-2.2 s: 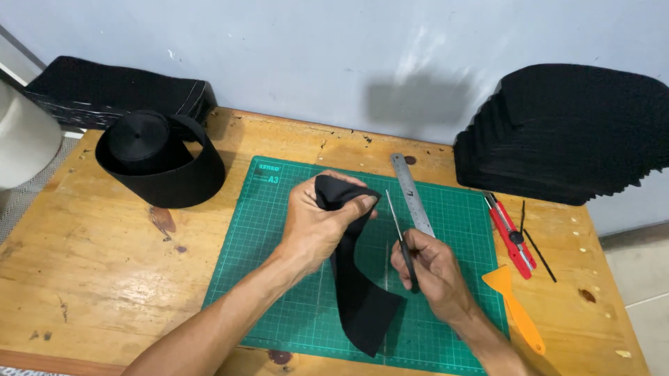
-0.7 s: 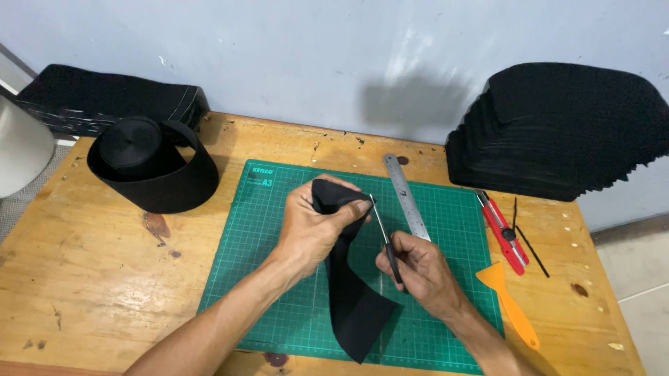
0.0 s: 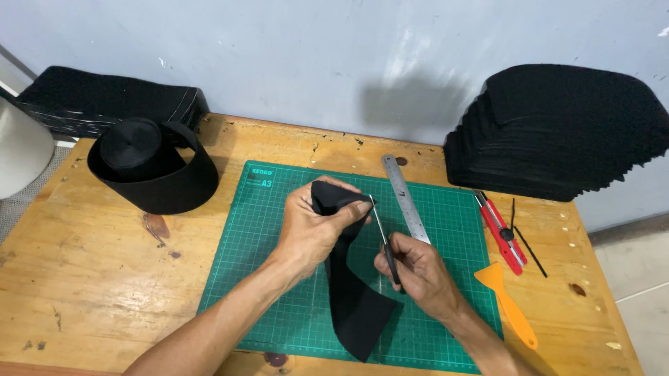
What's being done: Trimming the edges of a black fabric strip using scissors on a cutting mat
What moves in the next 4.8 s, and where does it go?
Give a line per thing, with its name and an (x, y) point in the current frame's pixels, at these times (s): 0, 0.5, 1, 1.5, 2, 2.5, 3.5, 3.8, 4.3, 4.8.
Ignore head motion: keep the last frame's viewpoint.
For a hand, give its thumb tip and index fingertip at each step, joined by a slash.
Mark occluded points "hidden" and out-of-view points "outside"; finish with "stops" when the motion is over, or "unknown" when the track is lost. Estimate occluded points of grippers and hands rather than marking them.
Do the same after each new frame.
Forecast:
black fabric strip: (338, 269) (354, 278) (358, 281) (358, 282) (356, 279) (356, 279) (354, 277) (351, 276) (345, 276) (336, 274)
left hand: (370, 205)/(358, 198) (377, 213)/(362, 207) (379, 214)/(364, 210) (377, 213)/(364, 211) (376, 210)/(363, 208) stops
right hand: (380, 255)/(382, 269) (381, 261)/(378, 269) (375, 259)/(374, 270) (374, 257)/(378, 274) (371, 258)/(371, 267) stops

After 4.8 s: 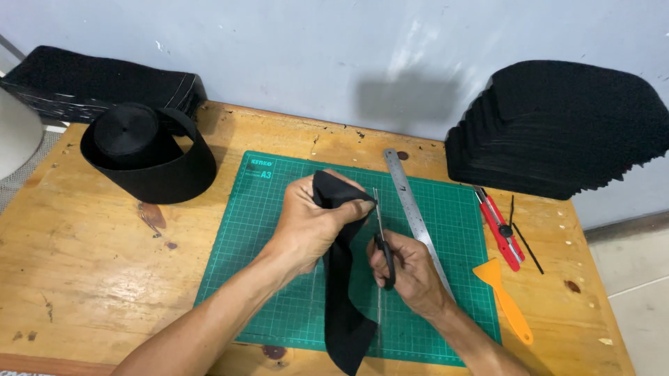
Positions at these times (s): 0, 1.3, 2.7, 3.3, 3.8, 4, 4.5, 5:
black fabric strip: (338, 267) (324, 265) (320, 267) (316, 261) (317, 257) (322, 259) (343, 269) (345, 270)
black-handled scissors: (382, 238) (382, 244) (384, 248) (422, 219) (435, 213) (411, 233) (387, 236) (383, 237)
left hand: (372, 203)/(362, 199) (368, 210)/(358, 203) (364, 216)/(353, 197) (358, 201)/(356, 181) (357, 194)/(355, 176) (363, 193)/(354, 180) (372, 199)/(358, 193) (373, 199)/(357, 194)
right hand: (371, 254)/(372, 264) (373, 263)/(378, 272) (377, 263)/(381, 276) (412, 229)/(410, 249) (427, 226)/(400, 235) (400, 254)/(394, 250) (378, 251)/(372, 263) (375, 256)/(375, 265)

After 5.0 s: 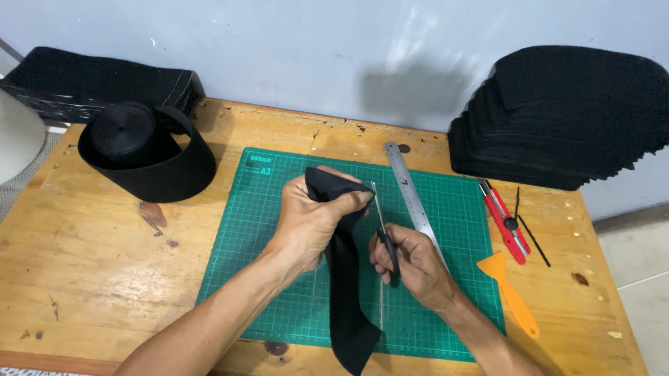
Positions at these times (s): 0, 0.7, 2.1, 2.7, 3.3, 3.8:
black fabric strip: (344, 266) (344, 267) (339, 266) (307, 243) (306, 273) (318, 276)
black-handled scissors: (384, 232) (383, 233) (383, 234) (468, 198) (437, 203) (411, 215)
left hand: (371, 194)/(355, 189) (369, 196)/(355, 191) (367, 196)/(354, 188) (338, 176)/(333, 163) (367, 214)/(369, 196) (376, 240)/(375, 235)
right hand: (375, 251)/(375, 260) (376, 253)/(380, 265) (379, 245)/(380, 263) (477, 209)/(426, 200) (418, 219)/(441, 193) (394, 233)/(417, 206)

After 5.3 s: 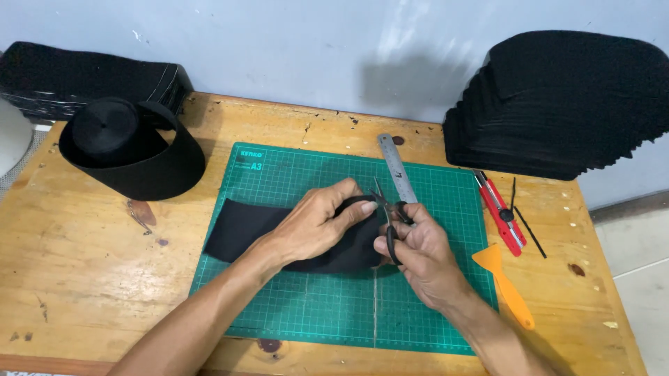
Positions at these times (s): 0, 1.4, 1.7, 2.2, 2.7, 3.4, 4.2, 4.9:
black fabric strip: (303, 251) (322, 227) (322, 227) (324, 229) (326, 230) (330, 237) (343, 251) (340, 250)
black-handled scissors: (389, 217) (386, 225) (383, 228) stops
left hand: (369, 208)/(362, 213) (352, 189)/(355, 191) (355, 189)/(359, 192) (355, 190)/(357, 195) (356, 191)/(360, 195) (358, 191)/(355, 206) (368, 197)/(367, 209) (369, 197)/(370, 205)
right hand: (377, 238)/(390, 215) (381, 245)/(380, 255) (380, 245)/(382, 258) (376, 244)/(376, 256) (369, 246)/(375, 257) (375, 247)/(376, 259) (373, 247)/(371, 257) (371, 248)/(371, 261)

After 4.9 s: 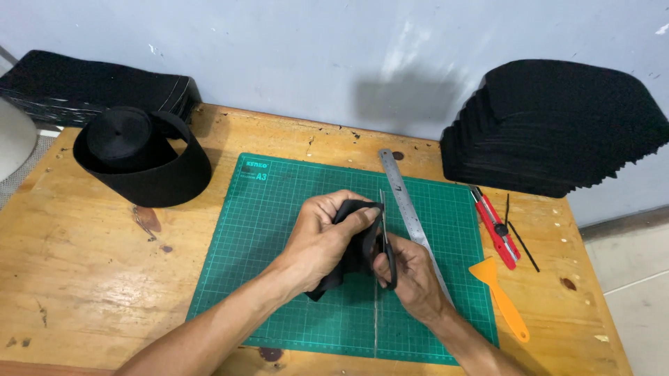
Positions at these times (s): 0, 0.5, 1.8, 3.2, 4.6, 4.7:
black fabric strip: (347, 259) (339, 255) (333, 253) (323, 251) (313, 252) (313, 252)
left hand: (376, 208)/(376, 217) (373, 209)/(376, 217) (368, 210)/(371, 219) (366, 213)/(365, 222) (358, 221)/(356, 229) (359, 221)/(355, 229)
right hand: (377, 257)/(375, 271) (377, 260)/(373, 269) (374, 263)/(367, 270) (373, 264)/(375, 276) (375, 270)/(381, 282) (376, 274)/(381, 281)

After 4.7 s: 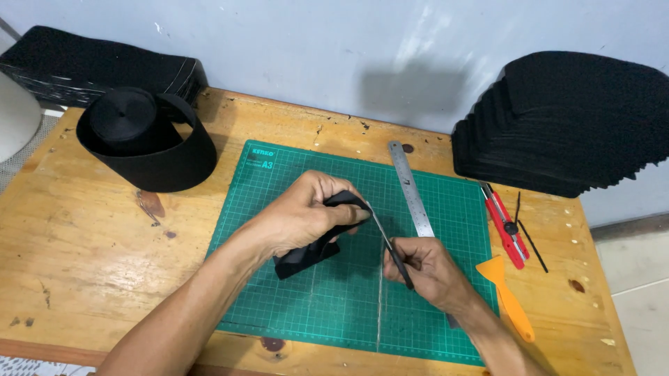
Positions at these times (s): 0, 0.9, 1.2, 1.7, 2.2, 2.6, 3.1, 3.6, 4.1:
black fabric strip: (320, 244) (336, 245) (348, 273) (350, 273) (318, 229) (314, 224) (340, 263) (341, 209) (330, 284)
black-handled scissors: (388, 244) (429, 225) (422, 215) (438, 209) (497, 194) (491, 198) (415, 217) (411, 225) (427, 214)
left hand: (368, 214)/(364, 223) (375, 202)/(363, 207) (396, 238)/(388, 243) (387, 239)/(386, 230) (349, 190)/(343, 192) (344, 184)/(336, 185) (376, 253)/(375, 232) (313, 140)/(296, 131) (382, 222)/(375, 196)
right hand: (382, 269)/(388, 276) (432, 243)/(401, 246) (402, 235)/(416, 208) (413, 225)/(434, 205) (465, 206)/(480, 195) (462, 208)/(472, 192) (400, 237)/(421, 212) (397, 254)/(416, 225) (406, 234)/(430, 218)

